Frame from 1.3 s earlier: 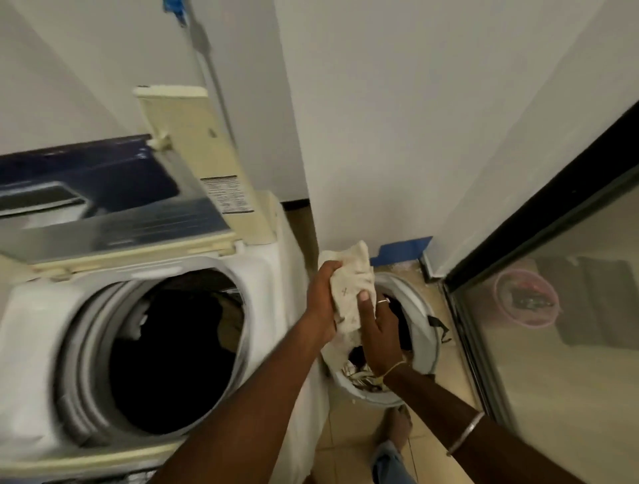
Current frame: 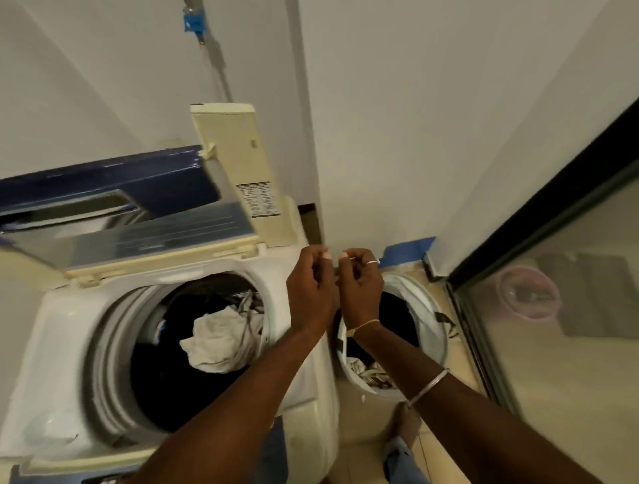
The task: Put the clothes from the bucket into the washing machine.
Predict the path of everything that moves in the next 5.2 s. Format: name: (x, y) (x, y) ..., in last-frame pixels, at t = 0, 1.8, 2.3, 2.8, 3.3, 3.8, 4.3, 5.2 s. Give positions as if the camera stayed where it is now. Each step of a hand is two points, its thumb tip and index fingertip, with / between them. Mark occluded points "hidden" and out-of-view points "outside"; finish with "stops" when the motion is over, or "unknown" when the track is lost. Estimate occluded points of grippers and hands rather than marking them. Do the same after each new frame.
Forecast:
black garment: (395, 321) (388, 314) (373, 297) (288, 284) (183, 338) (202, 364) stops
cream striped sheet: (371, 373) (371, 373) (371, 373) (371, 373) (371, 373) (371, 373) (371, 373) (382, 330)
right hand: (346, 257)/(346, 257) (384, 325)/(415, 296) unknown

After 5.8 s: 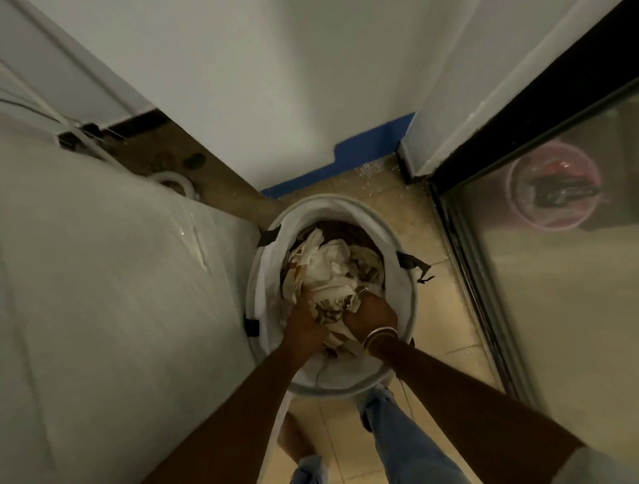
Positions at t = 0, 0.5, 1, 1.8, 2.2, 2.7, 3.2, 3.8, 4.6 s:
cream striped sheet: (329, 284) (325, 340) outside hidden outside outside outside outside outside
left hand: (336, 323)/(314, 295) (331, 351)/(322, 304) (217, 414)/(210, 299) unknown
right hand: (344, 301)/(351, 292) (323, 339)/(323, 330) outside/(453, 387) unknown

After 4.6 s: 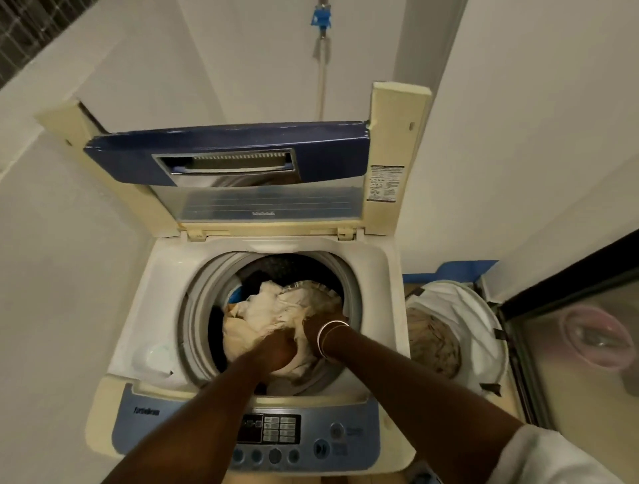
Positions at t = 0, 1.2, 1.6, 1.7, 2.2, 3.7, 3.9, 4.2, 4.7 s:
cream striped sheet: (280, 324) (276, 353) stops
tan sheet: (432, 341) (432, 341) (431, 332) (427, 336) (427, 337) hidden (360, 277) (325, 280) (338, 292)
left hand: (293, 343)/(295, 337) (451, 300)/(439, 304) (425, 337)/(418, 340) (421, 345)/(421, 346) (418, 348)/(421, 348) unknown
right hand: (314, 346)/(310, 322) (465, 309)/(464, 315) (436, 348)/(440, 342) (429, 358)/(433, 354) (440, 339)/(444, 345) unknown

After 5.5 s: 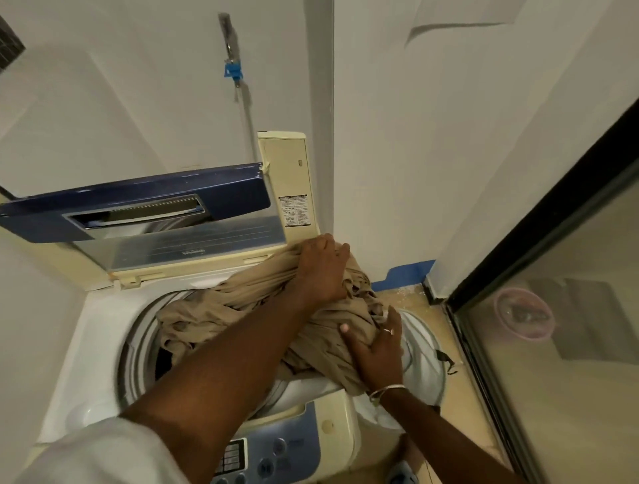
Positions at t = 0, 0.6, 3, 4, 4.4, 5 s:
tan sheet: (300, 319) (303, 307) (251, 352) (234, 352) stops
left hand: (351, 290)/(344, 245) (298, 277)/(300, 264) (237, 350)/(237, 347) (185, 379)/(170, 344) (175, 401)/(153, 356) (155, 399)/(149, 350)
right hand: (344, 325)/(379, 307) (345, 281)/(355, 276) (246, 333)/(251, 326) (224, 360)/(227, 304) (230, 374)/(235, 311) (208, 375)/(227, 316)

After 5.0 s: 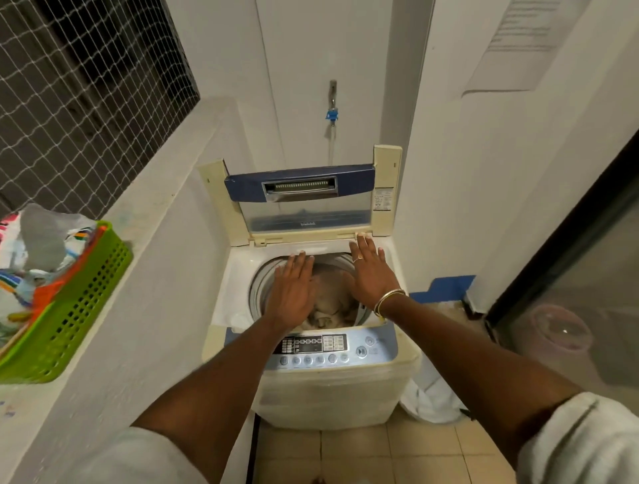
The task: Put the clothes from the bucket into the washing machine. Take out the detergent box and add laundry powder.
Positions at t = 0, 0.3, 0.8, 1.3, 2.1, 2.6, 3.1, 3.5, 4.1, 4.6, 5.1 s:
white detergent drawer: (308, 250) (308, 250) (308, 250) (308, 250) (308, 250) (308, 250) (309, 248) (311, 252) (307, 251) (301, 254) (265, 235)
left hand: (316, 277)/(309, 255) (360, 288)/(359, 268) (444, 336)/(446, 324) (434, 315)/(436, 298) (286, 272)/(282, 262) (294, 253)/(298, 254) (294, 244)/(303, 253) (292, 253)/(301, 260) (291, 252)/(296, 260) (283, 267)/(288, 263) (243, 247)/(245, 246)
right hand: (343, 270)/(354, 241) (392, 283)/(403, 261) (475, 339)/(483, 316) (463, 317)/(466, 294) (313, 261)/(321, 250) (320, 253)/(317, 254) (323, 252)/(319, 254) (324, 247)/(319, 259) (327, 240)/(323, 259) (324, 252)/(315, 262) (289, 233)/(284, 240)

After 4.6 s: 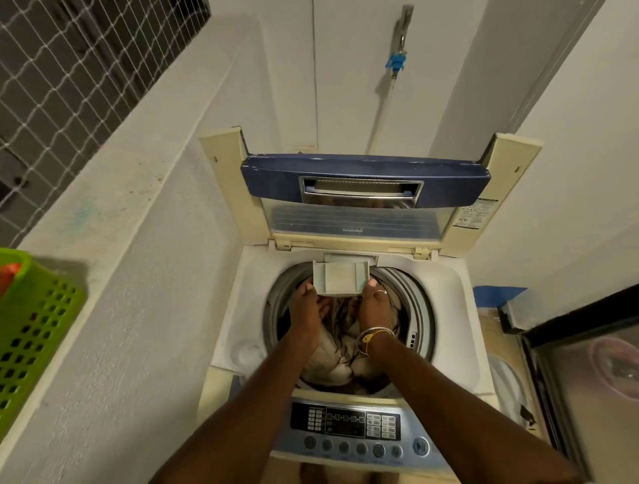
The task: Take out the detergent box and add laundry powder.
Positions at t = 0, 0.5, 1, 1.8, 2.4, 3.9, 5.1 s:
white detergent drawer: (340, 277) (302, 264) (192, 211) (95, 212) (95, 203) stops
colorful laundry powder bag: (7, 276) (7, 276) (7, 276) (7, 276) (7, 276) (44, 317) (31, 325)
left hand: (314, 289)/(319, 281) (264, 281)/(266, 274) (162, 275)/(142, 253) (112, 249)/(46, 247) (122, 248)/(43, 241) outside outside
right hand: (375, 280)/(360, 291) (337, 268)/(325, 271) (236, 210)/(239, 196) (109, 177)/(121, 192) (118, 177)/(143, 168) outside outside

